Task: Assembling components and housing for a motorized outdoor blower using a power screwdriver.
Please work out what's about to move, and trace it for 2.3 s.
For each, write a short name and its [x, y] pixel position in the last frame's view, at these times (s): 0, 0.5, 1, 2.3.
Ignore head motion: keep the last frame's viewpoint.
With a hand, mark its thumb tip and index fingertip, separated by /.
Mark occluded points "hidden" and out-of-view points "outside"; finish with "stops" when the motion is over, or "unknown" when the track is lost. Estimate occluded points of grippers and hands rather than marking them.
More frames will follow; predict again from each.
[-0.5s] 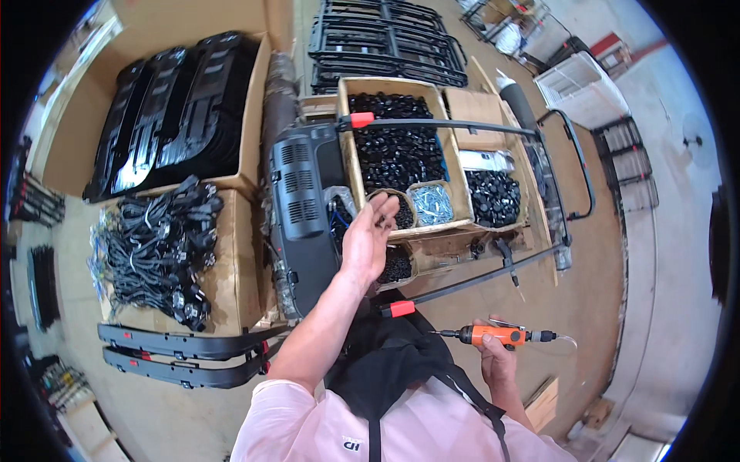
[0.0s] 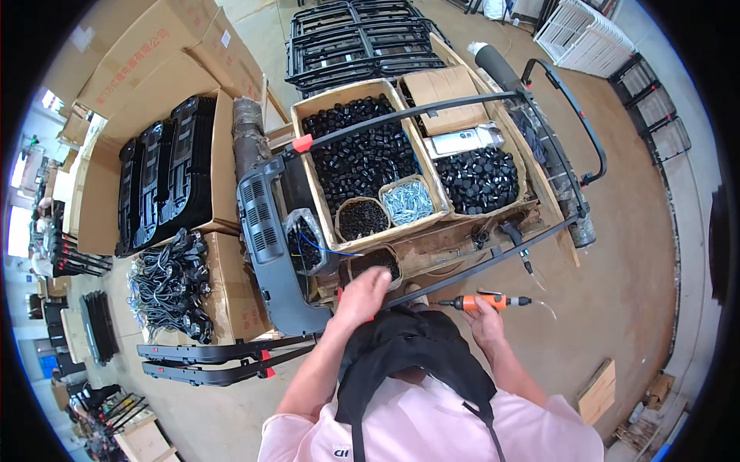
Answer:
orange power screwdriver: [484, 303] [436, 254] [430, 262] [430, 262]
black tube frame with gray vented housing and red clips: [268, 245] [269, 256] [273, 258] [171, 418]
left hand: [385, 274]/[384, 273] [389, 290]/[379, 293] [397, 279]/[384, 297] [297, 415]/[302, 402]
right hand: [477, 300]/[478, 292] [436, 251]/[428, 254] [460, 287]/[457, 291] [257, 63]/[271, 40]

